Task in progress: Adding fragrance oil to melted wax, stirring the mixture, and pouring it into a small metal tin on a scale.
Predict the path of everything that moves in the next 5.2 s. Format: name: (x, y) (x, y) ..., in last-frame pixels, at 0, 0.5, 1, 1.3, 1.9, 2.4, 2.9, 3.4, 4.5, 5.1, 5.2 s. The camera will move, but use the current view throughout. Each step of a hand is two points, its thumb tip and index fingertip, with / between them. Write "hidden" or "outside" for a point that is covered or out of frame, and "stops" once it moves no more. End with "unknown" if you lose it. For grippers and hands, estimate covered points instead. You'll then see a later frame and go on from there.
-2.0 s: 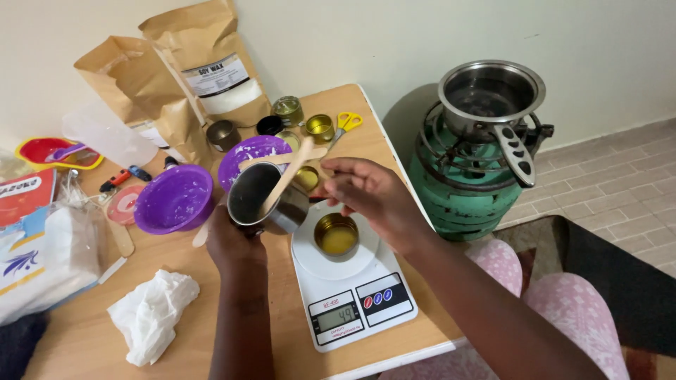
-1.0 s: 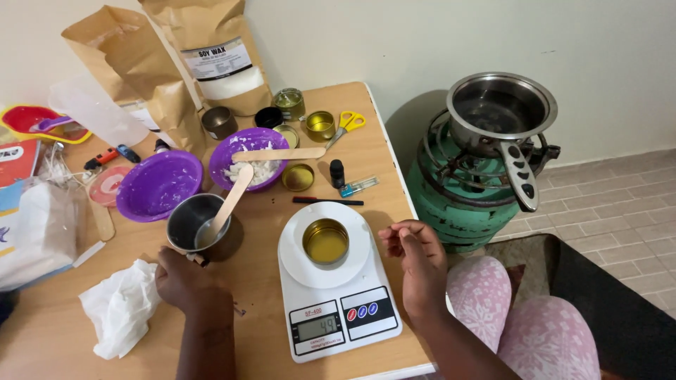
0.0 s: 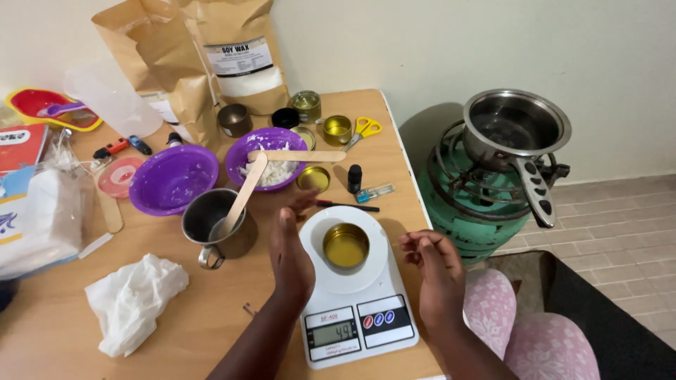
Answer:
left hand: (284, 212)/(312, 198) (279, 230)/(303, 200) (292, 229)/(318, 197) (294, 231)/(316, 201) (297, 231)/(321, 203) (303, 241)/(321, 214) (287, 233)/(305, 206) (279, 236)/(297, 205) (268, 225)/(302, 243) (276, 224)/(300, 214) (281, 224)/(296, 199)
right hand: (425, 241)/(414, 238) (388, 218)/(362, 199) (383, 218)/(351, 200) (388, 215)/(353, 198) (370, 251)/(363, 222) (370, 228)/(360, 209) (389, 246)/(373, 218) (400, 255)/(389, 227) (334, 276)/(362, 210) (331, 272)/(357, 213) (330, 269)/(356, 211)

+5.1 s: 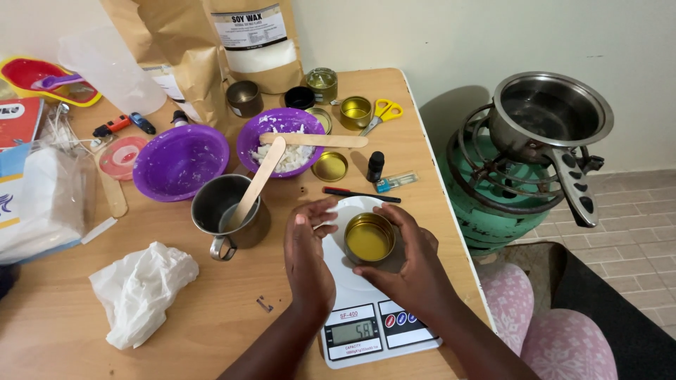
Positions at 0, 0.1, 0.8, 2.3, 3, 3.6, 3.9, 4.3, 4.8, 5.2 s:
small gold tin of melted wax: (370, 239) (369, 238) (369, 238) (360, 253) (357, 250) (356, 248) (356, 248) (363, 242) (411, 162) (419, 123)
left hand: (298, 219)/(323, 207) (304, 219)/(319, 191) (298, 221)/(321, 188) (288, 213)/(367, 199) (298, 214)/(373, 206) (297, 214)/(370, 205) (296, 212)/(370, 205) (301, 211)/(373, 203) (284, 202)/(356, 184) (288, 201)/(357, 181)
right hand: (355, 271)/(384, 208) (355, 269)/(385, 206) (356, 267)/(386, 206) (346, 289)/(385, 216) (344, 284)/(382, 219) (342, 282)/(376, 224) (344, 280)/(378, 221) (350, 275)/(386, 220) (400, 188)/(439, 137) (410, 140)/(442, 103)

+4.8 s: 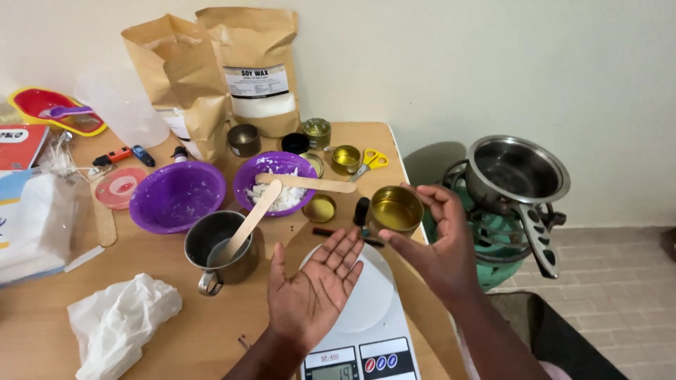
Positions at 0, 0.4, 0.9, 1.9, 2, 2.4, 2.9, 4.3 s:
small gold tin of melted wax: (395, 212) (403, 179) (391, 173) (379, 174) (379, 174) stops
left hand: (278, 242)/(345, 228) (281, 240)/(347, 226) (283, 234)/(346, 222) (286, 247)/(343, 240) (287, 245)/(344, 238) (289, 243)/(343, 233) (275, 244)/(295, 279) (305, 240)/(333, 242)
right hand: (385, 234)/(420, 192) (395, 191)/(424, 161) (384, 182)/(407, 159) (370, 183)/(392, 158) (371, 183)/(393, 157) (377, 182)/(397, 154) (413, 187)/(430, 164) (394, 247)/(378, 244)

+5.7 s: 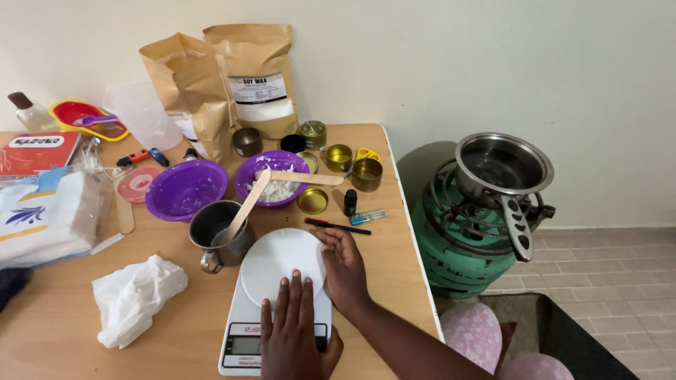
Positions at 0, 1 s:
white digital kitchen scale: (280, 300) (263, 281)
left hand: (334, 334)/(307, 279) (311, 312)/(284, 262)

